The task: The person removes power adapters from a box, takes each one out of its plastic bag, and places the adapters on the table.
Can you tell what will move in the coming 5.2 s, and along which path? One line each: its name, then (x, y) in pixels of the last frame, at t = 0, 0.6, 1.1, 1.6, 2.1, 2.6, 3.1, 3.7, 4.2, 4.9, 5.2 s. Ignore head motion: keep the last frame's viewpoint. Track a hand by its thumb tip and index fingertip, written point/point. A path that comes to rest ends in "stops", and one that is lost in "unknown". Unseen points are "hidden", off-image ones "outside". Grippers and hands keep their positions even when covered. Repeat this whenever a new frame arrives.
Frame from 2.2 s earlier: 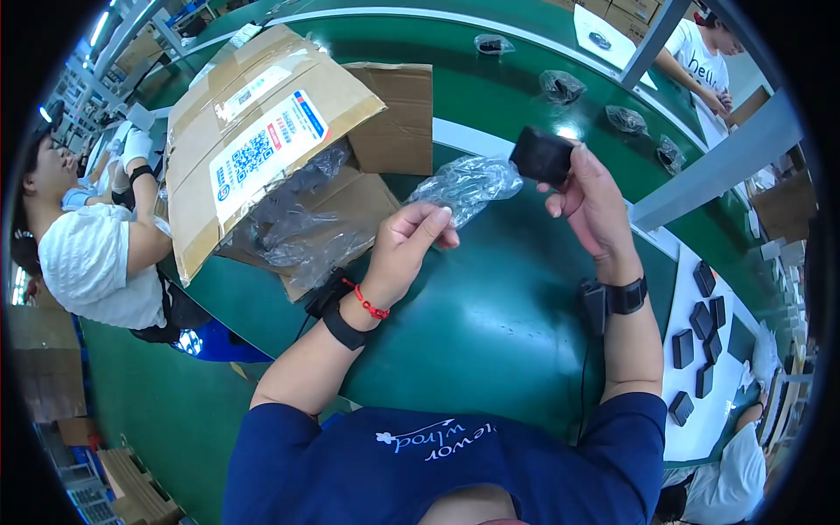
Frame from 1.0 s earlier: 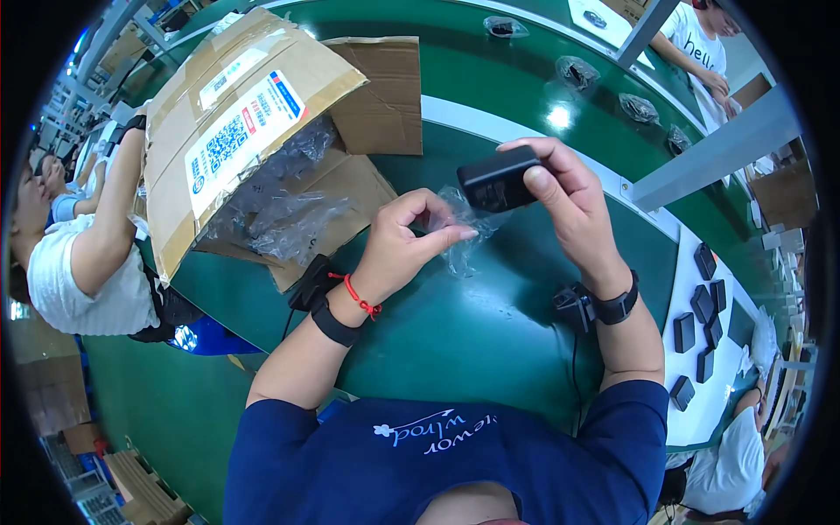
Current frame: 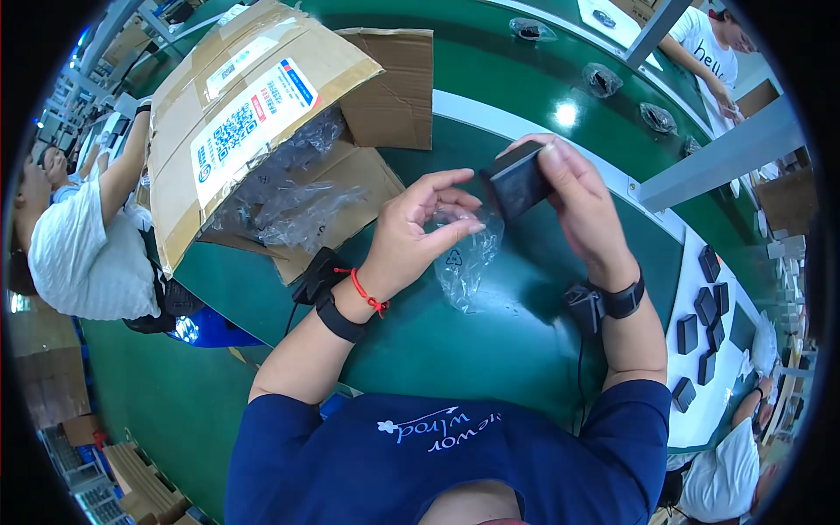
black power adapter: (517, 181) (519, 223) (521, 178) (529, 209) (499, 200) (455, 211) (520, 52) (550, 59) stops
black power adapter: (709, 264) (709, 264) (709, 264) (709, 264) (709, 264) (709, 264) (709, 264) (700, 250) (665, 264) (495, 161) (495, 161)
clear plastic bag: (467, 259) (464, 220) (464, 212) (463, 225) (482, 233) (455, 207) (520, 52) (550, 59) stops
clear plastic bag: hidden hidden hidden hidden hidden hidden (385, 215) (389, 174) (442, 186) (447, 198) (453, 214)
left hand: (474, 232)/(469, 174) (469, 223)/(471, 202) (460, 206)/(455, 195) (458, 209)/(459, 202) (471, 222)/(478, 190) (448, 220)/(439, 177) (378, 211)/(374, 184) (383, 175)/(379, 166) (434, 195)/(431, 185) (459, 215)/(449, 192) (466, 218)/(462, 202)
right hand: (529, 167)/(512, 156) (549, 201)/(520, 189) (547, 172)/(527, 151) (545, 218)/(529, 187) (506, 189)/(491, 170) (487, 186)/(477, 173) (504, 79)/(501, 64) (698, 263)/(702, 235) (643, 273)/(655, 239) (518, 162)/(507, 133) (513, 162)/(507, 137)

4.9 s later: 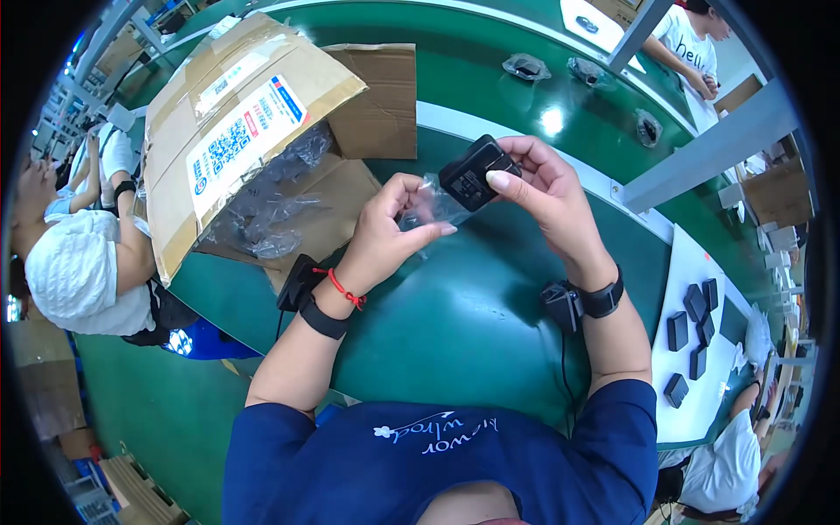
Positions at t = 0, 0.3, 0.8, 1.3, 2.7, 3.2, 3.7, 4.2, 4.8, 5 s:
black power adapter: (478, 173) (479, 172) (472, 176) (488, 194) (570, 70) stops
black power adapter: (372, 48) (372, 48) (372, 48) (372, 48) hidden (501, 110) (486, 186) (452, 240) (476, 147) (483, 40)
clear plastic bag: (433, 210) (439, 225) (432, 219) (410, 236) (557, 65) stops
clear plastic bag: hidden hidden hidden hidden (435, 227) (443, 197) (445, 205) (437, 234) (472, 138) (479, 37)
left hand: (445, 226)/(435, 204) (452, 229)/(448, 213) (439, 224)/(435, 213) (429, 221)/(433, 190) (437, 236)/(439, 218) (435, 213)/(436, 210) (441, 219)/(441, 206) (454, 226)/(458, 208) (320, 239)/(308, 207) (306, 231)/(303, 211)
right hand: (501, 173)/(491, 145) (496, 173)/(491, 148) (495, 179)/(489, 148) (457, 213)/(449, 186) (412, 70)/(395, 60) (516, 103)/(519, 109) (494, 188)/(499, 172) (456, 221)/(450, 181) (490, 114)/(490, 111) (484, 39)/(486, 31)

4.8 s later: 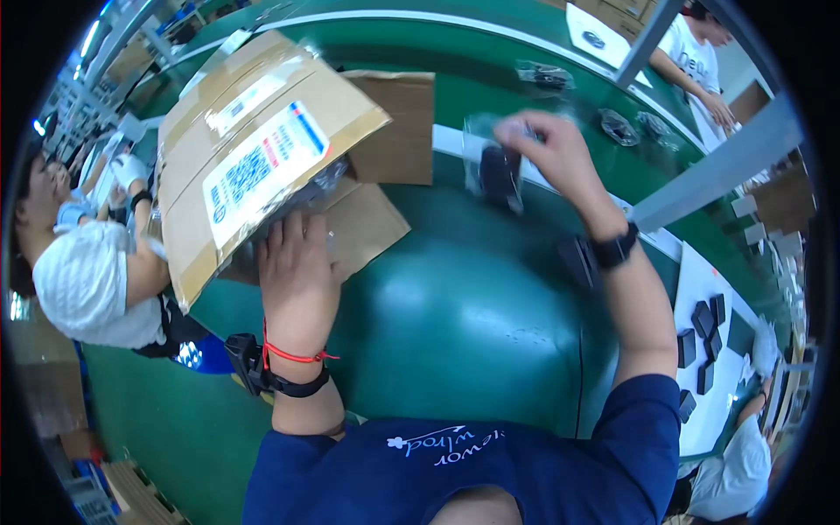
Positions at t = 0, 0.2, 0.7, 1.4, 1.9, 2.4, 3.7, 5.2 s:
black power adapter: (496, 172) (505, 61) (522, 82) stops
black power adapter: (718, 310) (718, 310) (718, 310) (688, 255) (524, 232) (507, 213) (529, 208) (462, 251)
clear plastic bag: (492, 163) (502, 58) (522, 82) stops
clear plastic bag: hidden hidden (301, 242) (450, 238) (449, 211) (457, 210) (483, 207) (461, 246)
left hand: (337, 259)/(326, 227) (322, 250)/(319, 230) (314, 249)/(317, 227) (427, 215)/(432, 211) (390, 194)/(393, 186) (413, 203)/(415, 199) (432, 249)/(441, 224) (444, 232)/(454, 217)
right hand: (507, 137)/(507, 134) (500, 60)/(501, 51) (569, 226)/(561, 204) (685, 272)/(698, 232) (528, 222)/(518, 219) (525, 210)/(511, 189) (550, 209)/(543, 184) (464, 274)/(458, 212)

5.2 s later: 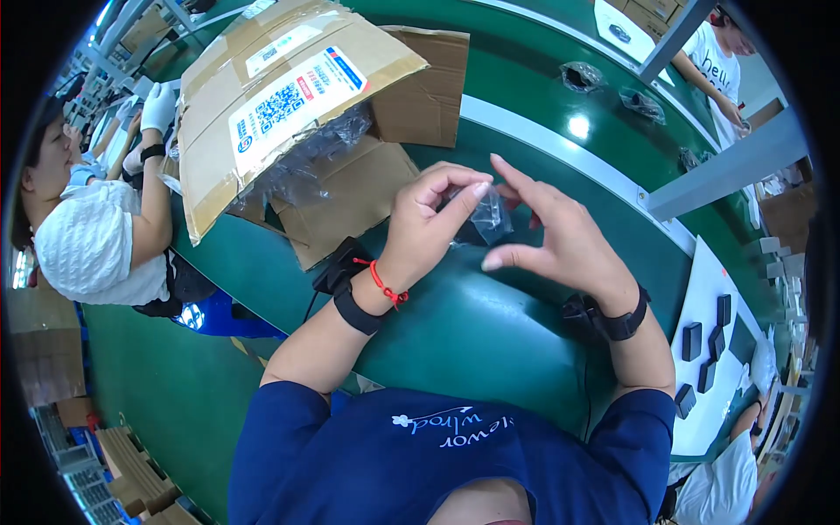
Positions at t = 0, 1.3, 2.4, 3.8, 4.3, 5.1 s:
black power adapter: (488, 218) (579, 53) stops
black power adapter: hidden (490, 71) (607, 204) (510, 269) (551, 81) (581, 71)
clear plastic bag: (486, 214) (582, 54) stops
clear plastic bag: hidden hidden (530, 189) (512, 264) (545, 74) (581, 71)
left hand: (480, 193)/(491, 180) (371, 157)/(359, 149) (461, 182)/(459, 161) (505, 234)/(517, 215) (382, 142)/(343, 122) (461, 193)/(464, 191)
right hand: (496, 237)/(496, 175) (504, 92)/(500, 65) (603, 170)/(575, 166) (513, 250)/(504, 214) (555, 64)/(555, 63) (687, 349)/(698, 314)

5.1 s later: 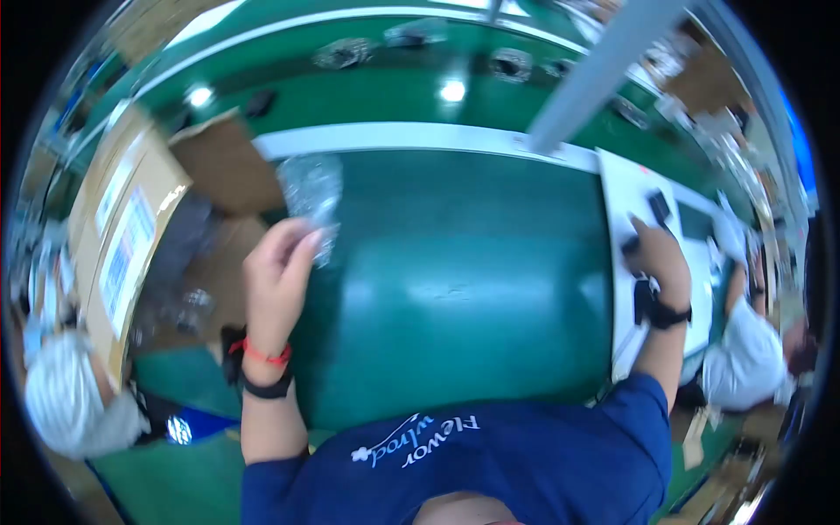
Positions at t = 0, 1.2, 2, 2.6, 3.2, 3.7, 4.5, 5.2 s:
black power adapter: (633, 248) (316, 256) (324, 225) (341, 217) (325, 254) (339, 248) (346, 268) (319, 277)
clear plastic bag: (312, 199) (352, 244) (306, 225) (309, 208) (308, 233) (326, 241) (355, 262) (326, 267)
left hand: (313, 237)/(317, 232) (324, 245)/(336, 223) (341, 248)/(322, 232) (335, 236)/(317, 236) (329, 240)/(326, 240) (323, 243)/(317, 227) (347, 254)/(355, 225) (330, 248)/(332, 234)
right hand: (634, 260)/(630, 221) (419, 230)/(387, 176) (376, 209)/(361, 183) (392, 163)/(358, 177) (365, 244)/(354, 205) (355, 240)/(350, 214) (363, 217)/(345, 201) (359, 258)/(351, 238)

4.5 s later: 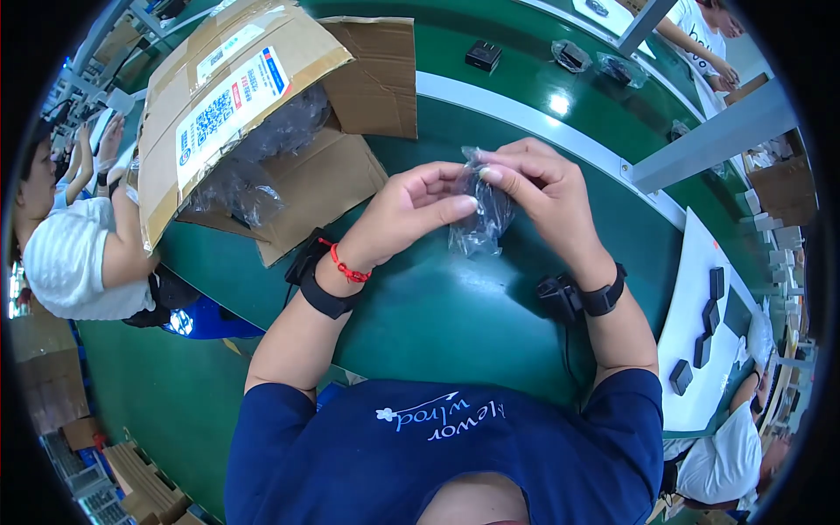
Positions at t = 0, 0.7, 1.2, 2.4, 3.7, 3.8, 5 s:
black power adapter: (483, 210) (461, 205) (561, 24) (591, 47) stops
black power adapter: (483, 55) (483, 55) (483, 55) (489, 151) (460, 202) (460, 203) (505, 13)
black power adapter: (443, 32) (443, 32) (443, 32) (443, 32) (443, 32) (443, 32) (474, 44)
clear plastic bag: (480, 210) (461, 201) (558, 25) (591, 47) stops
clear plastic bag: hidden hidden hidden (445, 188) (464, 183) (463, 182) (505, 13)
clear plastic bag: hidden hidden hidden (371, 141) (371, 141) (371, 141) (396, 151)
left hand: (467, 201)/(479, 179) (458, 187)/(464, 175) (400, 136)/(386, 134) (437, 174)/(432, 175) (468, 202)/(471, 171) (470, 205)/(474, 176) (408, 164)/(394, 165)
right hand: (495, 174)/(481, 153) (480, 209)/(476, 188) (562, 35)/(565, 27) (497, 165)/(504, 113) (495, 187)/(477, 146) (494, 186)/(478, 148) (461, 58)/(472, 36)

